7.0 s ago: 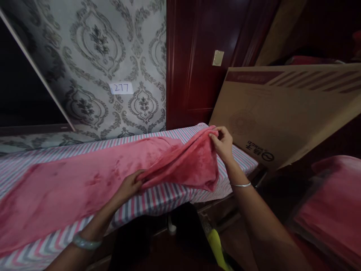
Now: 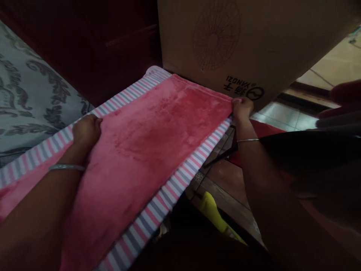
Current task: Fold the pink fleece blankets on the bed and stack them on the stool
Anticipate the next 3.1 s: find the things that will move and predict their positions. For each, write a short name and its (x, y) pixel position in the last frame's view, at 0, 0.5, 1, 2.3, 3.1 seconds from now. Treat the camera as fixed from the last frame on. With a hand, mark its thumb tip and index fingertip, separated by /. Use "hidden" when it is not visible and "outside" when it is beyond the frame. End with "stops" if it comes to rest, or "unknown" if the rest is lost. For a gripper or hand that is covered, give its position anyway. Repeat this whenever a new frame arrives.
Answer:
pink fleece blanket: (144, 151) (143, 151) (148, 145) (162, 133) (144, 145)
left hand: (99, 119)/(96, 122) (106, 116)/(103, 120) (126, 104)/(123, 107) (154, 74)/(156, 71) (125, 105)/(123, 108)
right hand: (234, 101)/(232, 100) (233, 101)/(231, 101) (232, 100)/(231, 99) (227, 90)/(226, 87) (224, 96)/(223, 94)

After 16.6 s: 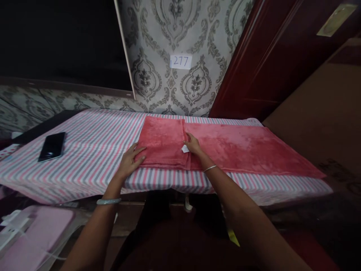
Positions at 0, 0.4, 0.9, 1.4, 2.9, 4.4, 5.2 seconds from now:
left hand: (144, 156)/(144, 148) (144, 156)/(145, 148) (180, 163)/(184, 159) (181, 164)/(184, 160) (182, 166)/(184, 161) (181, 159)/(178, 150) (181, 159)/(180, 152)

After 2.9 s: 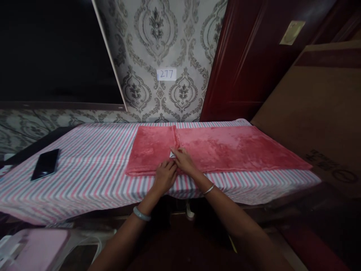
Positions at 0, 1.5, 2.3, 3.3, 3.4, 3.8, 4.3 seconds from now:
left hand: (176, 171)/(178, 167) (174, 165)/(171, 156) (174, 165)/(173, 158) (168, 138)/(169, 134) (170, 134)/(171, 131) (174, 134)/(174, 129) (173, 132)/(172, 127)
right hand: (175, 159)/(169, 150) (177, 159)/(174, 149) (178, 159)/(174, 154) (169, 162)/(168, 150) (169, 162)/(168, 151) stops

